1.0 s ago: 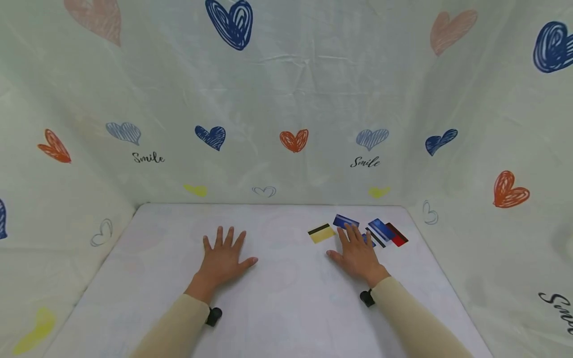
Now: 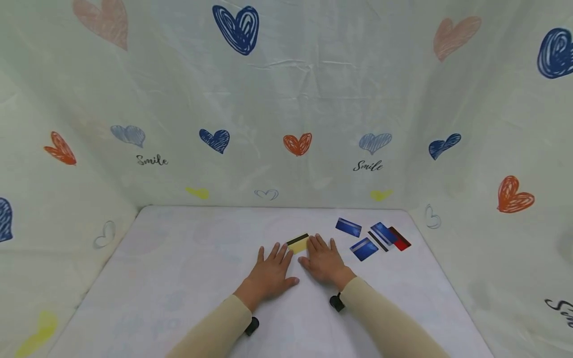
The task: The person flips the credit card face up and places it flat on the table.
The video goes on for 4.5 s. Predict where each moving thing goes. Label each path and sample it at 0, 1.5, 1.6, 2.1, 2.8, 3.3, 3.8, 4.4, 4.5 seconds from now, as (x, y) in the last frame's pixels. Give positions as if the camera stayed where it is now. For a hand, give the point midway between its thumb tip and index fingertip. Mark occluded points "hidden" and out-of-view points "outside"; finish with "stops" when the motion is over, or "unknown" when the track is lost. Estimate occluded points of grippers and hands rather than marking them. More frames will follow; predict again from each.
gold credit card: (299, 244) (266, 260) (266, 259) (266, 259) stops
left hand: (291, 268) (248, 263) (250, 261) (252, 262) (251, 261) (252, 262) (251, 260) (253, 254) (254, 253)
right hand: (302, 251) (277, 262) (277, 260) (274, 258) stops

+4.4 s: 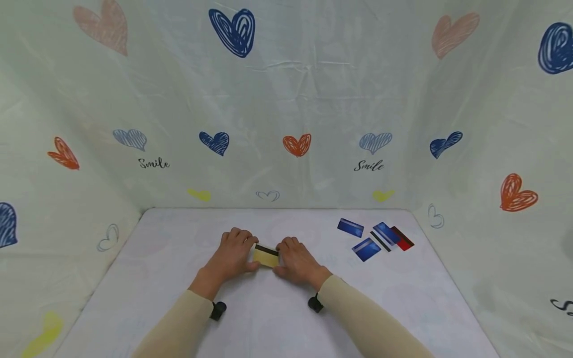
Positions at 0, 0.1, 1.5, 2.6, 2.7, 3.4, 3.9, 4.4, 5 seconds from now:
gold credit card: (266, 256) (267, 256) (271, 257) (262, 253) (262, 253) (256, 255) (254, 256) (255, 256) (246, 251)
left hand: (254, 255) (255, 254) (268, 257) (251, 256) (250, 256) (240, 257) (239, 258) (249, 274) (242, 272)
right hand: (273, 261) (272, 261) (266, 261) (268, 254) (268, 254) (264, 256) (263, 256) (265, 268) (251, 269)

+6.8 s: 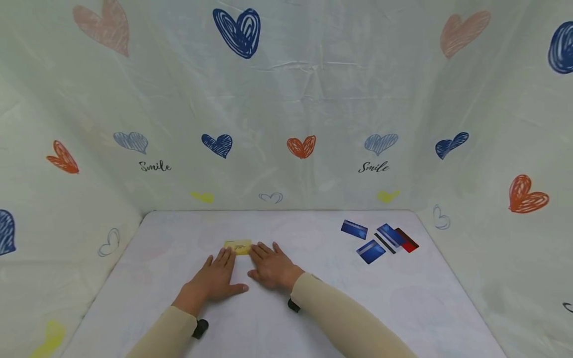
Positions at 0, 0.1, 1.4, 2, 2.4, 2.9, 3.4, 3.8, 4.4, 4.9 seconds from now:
blue credit card: (355, 230) (355, 230) (355, 230) (345, 232) (324, 241) (298, 258) (290, 269) stops
left hand: (235, 272) (235, 272) (236, 273) (236, 273) (246, 269) (285, 285) (281, 297) (277, 284) (274, 275) (275, 275)
right hand: (245, 264) (249, 263) (351, 245) (345, 250) (325, 261) (301, 280) (293, 292) (297, 279) (295, 273) (296, 273)

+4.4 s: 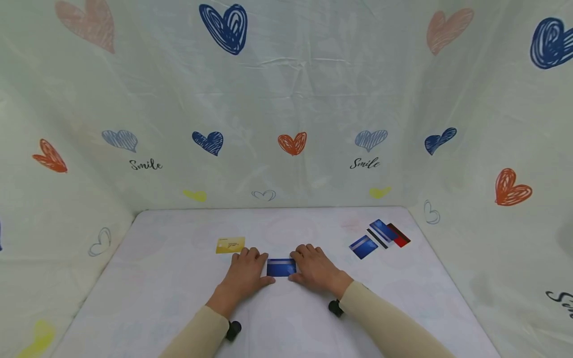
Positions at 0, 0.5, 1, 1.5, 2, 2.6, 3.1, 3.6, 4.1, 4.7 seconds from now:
left hand: (267, 272) (268, 272) (268, 271) (268, 270) (273, 265) (278, 265) (278, 268) (265, 266) (264, 268) (261, 270)

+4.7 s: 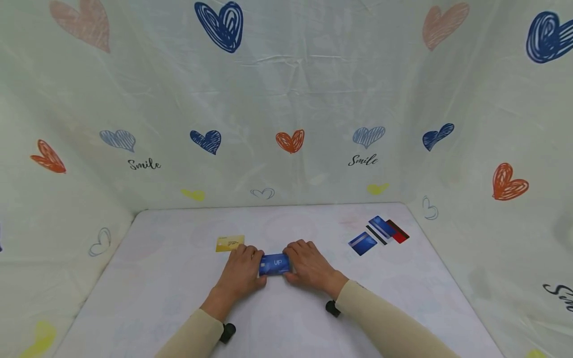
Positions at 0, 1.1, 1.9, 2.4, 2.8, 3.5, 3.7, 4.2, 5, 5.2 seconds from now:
blue credit card: (274, 265) (273, 266) (273, 266) (270, 261) (267, 250) (264, 241) stops
left hand: (260, 268) (259, 270) (270, 287) (271, 286) (268, 273) (267, 268) stops
right hand: (281, 266) (281, 269) (282, 278) (277, 279) (272, 267) (269, 257) unknown

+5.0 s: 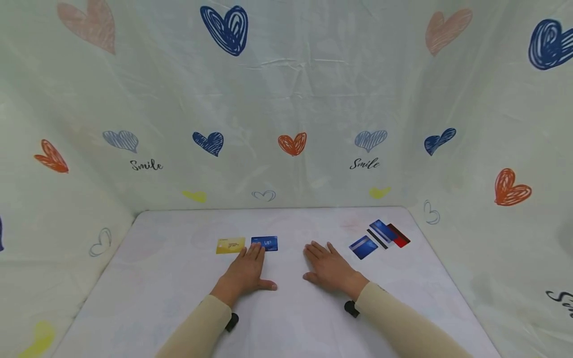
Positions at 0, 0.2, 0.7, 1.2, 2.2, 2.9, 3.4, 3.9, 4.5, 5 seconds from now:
blue credit card: (364, 248) (364, 248) (362, 247) (352, 252) (297, 266) (288, 274) (287, 275) stops
left hand: (267, 271) (266, 270) (267, 270) (270, 271) (290, 297) unknown
right hand: (302, 265) (324, 264) (363, 263) (356, 267) (299, 287) (290, 298) (290, 299) (290, 301) (292, 284) (290, 280)

